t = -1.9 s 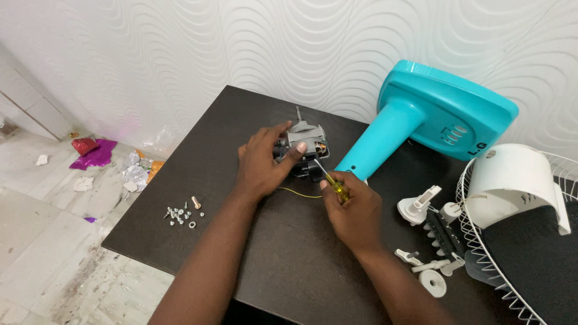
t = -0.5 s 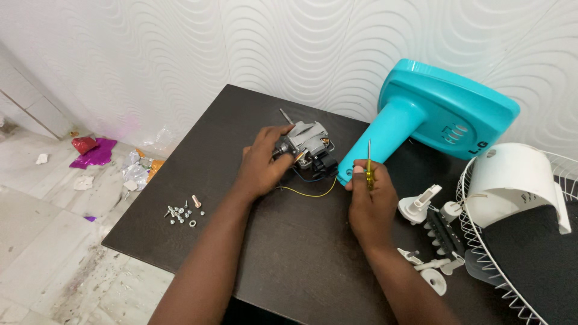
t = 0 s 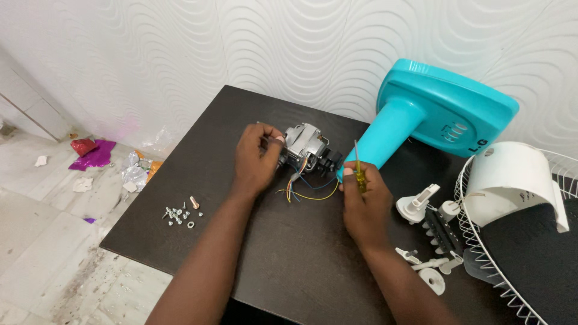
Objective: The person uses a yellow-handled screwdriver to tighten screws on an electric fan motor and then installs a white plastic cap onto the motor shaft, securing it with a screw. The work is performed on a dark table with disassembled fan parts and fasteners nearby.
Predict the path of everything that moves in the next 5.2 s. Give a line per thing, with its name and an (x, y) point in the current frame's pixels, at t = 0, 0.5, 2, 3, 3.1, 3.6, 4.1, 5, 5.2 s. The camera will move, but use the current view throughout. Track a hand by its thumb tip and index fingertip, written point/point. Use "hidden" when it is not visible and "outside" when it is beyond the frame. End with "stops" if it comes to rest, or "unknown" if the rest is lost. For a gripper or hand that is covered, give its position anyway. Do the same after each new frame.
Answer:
silver electric fan motor: (306, 147) (307, 147) (284, 132) (288, 136) (290, 136) (305, 141) (310, 144) (314, 139) (313, 140)
yellow-handled screwdriver: (359, 170) (312, 209) (325, 188) (325, 189) (325, 188) (331, 182) (334, 185) (330, 186) (329, 189)
left hand: (279, 139)/(277, 137) (300, 144)/(285, 146) (274, 130)/(262, 115) (314, 169)/(273, 107) (315, 169)/(276, 109) (324, 177)/(293, 115) (328, 184)/(298, 115) stops
right hand: (347, 169)/(345, 166) (301, 213)/(316, 216) (313, 186)/(326, 206) (313, 187)/(325, 204) (312, 188)/(323, 203) (317, 182)/(335, 163) (310, 188)/(316, 173) (315, 183)/(332, 163) (314, 185)/(326, 166)

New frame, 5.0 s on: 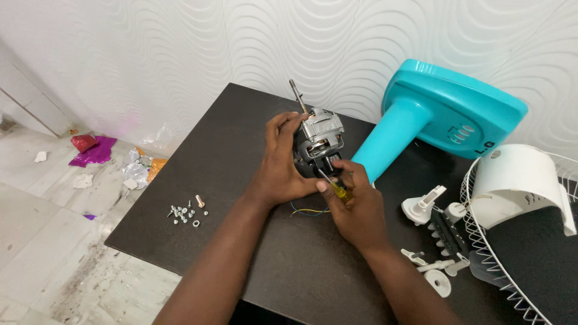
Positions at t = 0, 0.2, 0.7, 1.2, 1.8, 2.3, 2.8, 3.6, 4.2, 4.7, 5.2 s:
silver electric fan motor: (319, 138) (318, 138) (318, 139) (324, 142) (323, 146) (308, 154) (308, 154) (308, 153) (309, 154) (305, 155) (305, 159)
left hand: (330, 181)/(303, 115) (330, 182)/(301, 116) (331, 180)/(301, 117) (329, 180)/(310, 121) (289, 131)/(275, 100) (265, 114)/(277, 107) (264, 116)/(263, 101) (248, 108)/(259, 101) (267, 115)/(269, 106) (269, 110)/(271, 114) (282, 118)/(279, 130)
right hand: (320, 183)/(337, 162) (318, 185)/(331, 165) (322, 184)/(333, 169) (317, 181)/(348, 158) (318, 182)/(345, 159) (311, 192)/(340, 168) (312, 191)/(343, 167) (314, 190)/(343, 166) (313, 191)/(343, 167) (311, 191)/(339, 166) (317, 191)/(339, 165)

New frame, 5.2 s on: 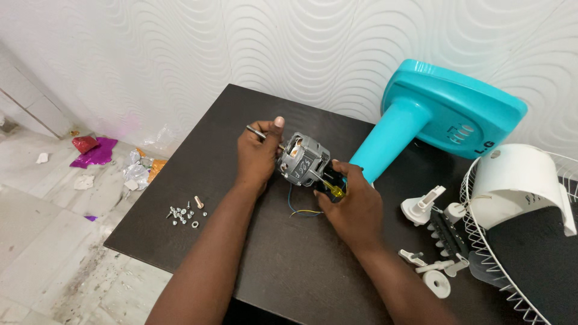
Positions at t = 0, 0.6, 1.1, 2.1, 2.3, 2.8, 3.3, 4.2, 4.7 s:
yellow-handled screwdriver: (331, 186) (336, 183) (322, 219) (333, 240) stops
left hand: (281, 120)/(279, 131) (278, 118)/(276, 130) (274, 119)/(268, 125) (254, 116)/(237, 116) (252, 115)/(238, 115) (254, 120)/(241, 112) (275, 124)/(250, 111) (319, 147)/(303, 119) (370, 193)/(370, 180)
right hand: (317, 192)/(338, 166) (319, 188)/(337, 169) (312, 227)/(316, 218) (313, 215)/(327, 219) (321, 206)/(337, 213) (338, 206)/(351, 213) (391, 225)/(401, 231) (510, 242)/(510, 247) (495, 275)/(499, 281)

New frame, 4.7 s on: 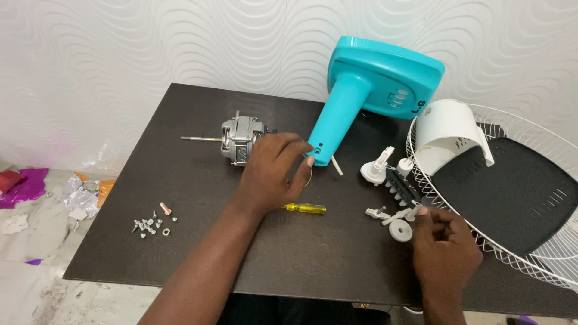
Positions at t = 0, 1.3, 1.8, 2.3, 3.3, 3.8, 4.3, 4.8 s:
round white plastic cap: (400, 230) (390, 230) (370, 225) (353, 208) (316, 150) (298, 134) stops
left hand: (311, 161)/(309, 149) (294, 150)/(285, 157) (345, 219)/(339, 192) (350, 225)/(351, 195) (315, 162)/(310, 138) (300, 145)/(290, 124) (299, 149)/(289, 130) (262, 126)/(253, 111)
right hand: (424, 212)/(428, 217) (395, 228)/(402, 223) (375, 223)/(386, 221) (360, 205)/(368, 204) (324, 154)/(329, 147) (304, 136)/(306, 128) (303, 140)/(306, 133) (299, 139)/(303, 133)

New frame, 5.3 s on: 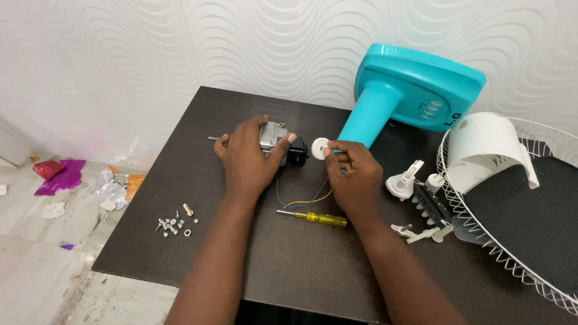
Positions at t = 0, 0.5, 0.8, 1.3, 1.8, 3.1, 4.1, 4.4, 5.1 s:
silver electric fan motor: (273, 144) (271, 144) (273, 150) (272, 156) (271, 158) (264, 147) (273, 153) stops
round white plastic cap: (321, 149) (319, 150) (320, 150) (319, 151) (319, 152) (300, 189) (307, 161) (303, 163) (301, 161)
left hand: (292, 138)/(264, 120) (301, 153)/(262, 119) (304, 156)/(267, 125) (264, 123)/(259, 131) (273, 135)/(254, 127) (255, 120)/(250, 123) (271, 126)/(256, 120) stops
right hand: (326, 150)/(330, 145) (324, 151)/(329, 146) (326, 151)/(330, 146) (324, 153)/(328, 147) (324, 153)/(328, 148) (300, 191)/(297, 182) (313, 159)/(315, 153) (309, 161)/(311, 154) (306, 170)/(305, 150)

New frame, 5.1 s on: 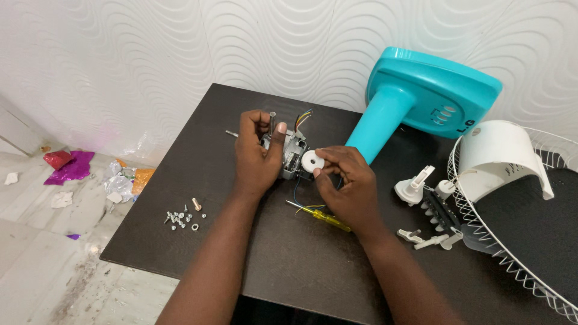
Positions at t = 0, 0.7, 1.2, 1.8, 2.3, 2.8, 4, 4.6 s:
left hand: (284, 125)/(270, 119) (280, 124)/(268, 118) (282, 124)/(269, 119) (282, 124)/(268, 120) (282, 124)/(269, 119) (284, 125)/(263, 109) (264, 195)/(246, 172) (233, 226)/(227, 214)
right hand: (317, 171)/(317, 151) (323, 169)/(332, 142) (325, 174)/(332, 142) (322, 174)/(331, 144) (319, 175)/(328, 146) (311, 176)/(322, 144) (292, 184)/(306, 152) (273, 196)/(274, 174)

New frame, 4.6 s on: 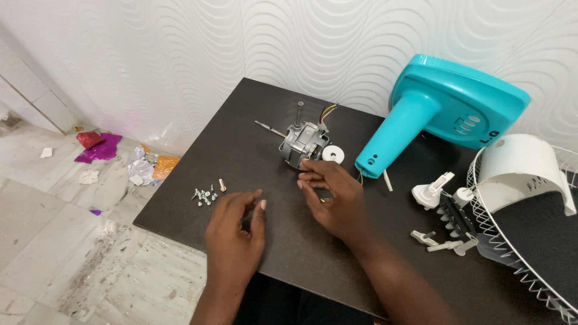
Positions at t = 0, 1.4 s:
left hand: (261, 206)/(257, 194) (214, 217)/(192, 195)
right hand: (300, 183)/(304, 162) (261, 224)/(233, 205)

